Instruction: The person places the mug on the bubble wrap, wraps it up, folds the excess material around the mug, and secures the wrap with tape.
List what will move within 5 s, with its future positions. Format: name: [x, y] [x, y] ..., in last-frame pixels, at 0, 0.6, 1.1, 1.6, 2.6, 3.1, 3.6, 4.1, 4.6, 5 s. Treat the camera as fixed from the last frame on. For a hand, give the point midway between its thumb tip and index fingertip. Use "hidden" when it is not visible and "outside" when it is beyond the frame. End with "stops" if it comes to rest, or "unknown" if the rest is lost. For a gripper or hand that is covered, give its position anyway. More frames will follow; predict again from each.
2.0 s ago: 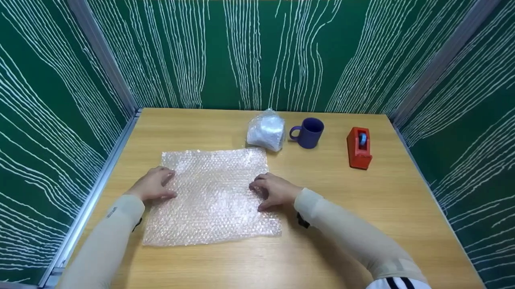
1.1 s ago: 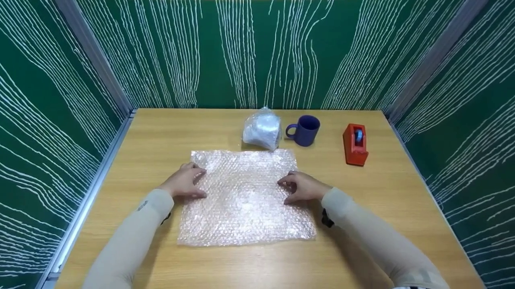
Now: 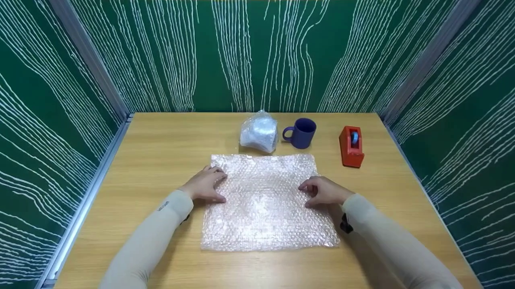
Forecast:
right hand: [312, 196] [315, 195] [317, 182] [318, 167] [321, 144] [323, 136] [317, 133] [316, 134] [320, 134] [320, 129]

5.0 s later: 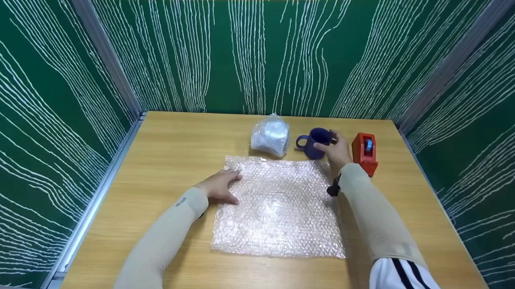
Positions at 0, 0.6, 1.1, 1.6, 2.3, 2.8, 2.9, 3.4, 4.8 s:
dark blue mug: [317, 144] [318, 143] [320, 140] [319, 144] [305, 157] [295, 171] [293, 173] [287, 186] [283, 195]
right hand: [333, 135] [330, 137] [332, 134] [332, 138] [316, 152] [306, 166] [304, 169] [296, 181] [292, 192]

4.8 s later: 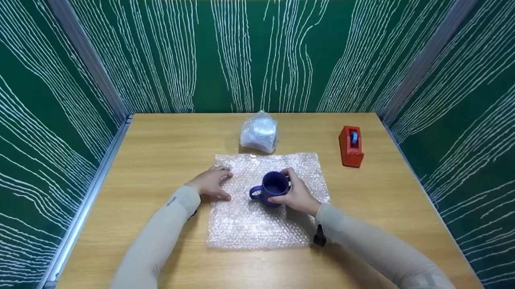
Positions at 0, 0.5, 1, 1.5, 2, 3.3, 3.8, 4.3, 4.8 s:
dark blue mug: [274, 189] [274, 188] [274, 188] [274, 188] [274, 188] [272, 186] [268, 183] stops
left hand: [242, 184] [234, 163] [231, 158] [233, 156] [233, 153] [242, 149] [245, 146] [253, 148] [262, 152]
right hand: [283, 186] [283, 186] [283, 186] [283, 186] [283, 186] [281, 184] [276, 179] [276, 176] [283, 160]

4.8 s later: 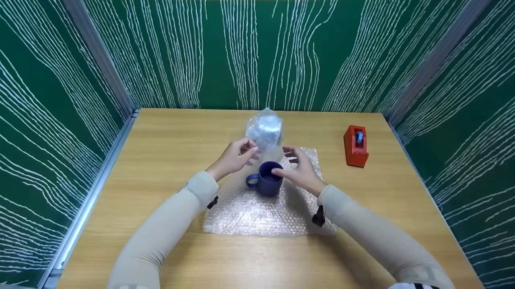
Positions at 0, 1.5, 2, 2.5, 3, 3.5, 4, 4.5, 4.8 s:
left hand: [267, 149] [286, 186] [280, 172] [277, 164] [281, 167] [280, 169] stops
right hand: [288, 158] [292, 158] [290, 162] [289, 162] [299, 160] [303, 165] [296, 165] [298, 166] [303, 171]

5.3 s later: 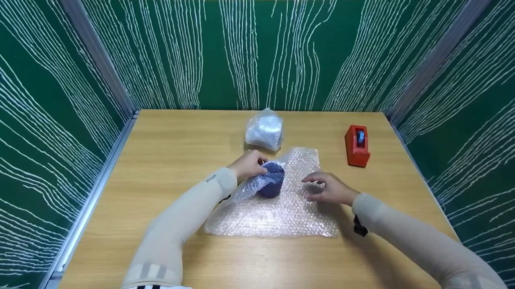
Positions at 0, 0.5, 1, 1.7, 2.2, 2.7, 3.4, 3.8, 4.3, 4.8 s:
bubble wrap sheet: [273, 197] [273, 197] [273, 197] [273, 196] [271, 195] [266, 192] [261, 190] stops
left hand: [276, 170] [277, 170] [278, 170] [277, 170] [278, 169] [278, 169] [278, 169] [282, 167] [275, 154] [276, 159]
right hand: [315, 188] [328, 206] [335, 211] [333, 214] [328, 201] [324, 186] [309, 172] [304, 163] [298, 157] [290, 155]

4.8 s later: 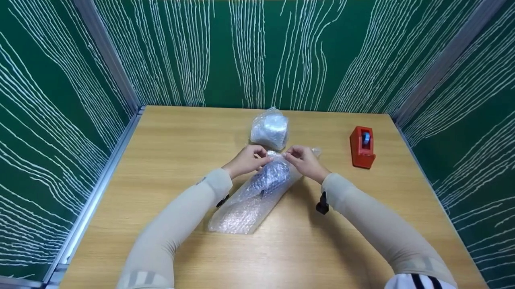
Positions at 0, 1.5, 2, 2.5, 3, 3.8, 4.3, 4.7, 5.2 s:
bubble wrap sheet: [261, 189] [261, 190] [260, 190] [259, 191] [265, 198] stops
left hand: [281, 158] [279, 157] [283, 164] [283, 166] [286, 168] stops
right hand: [295, 155] [286, 180] [287, 183] [290, 185] [294, 186] [301, 166] [299, 168] [298, 169] [302, 162]

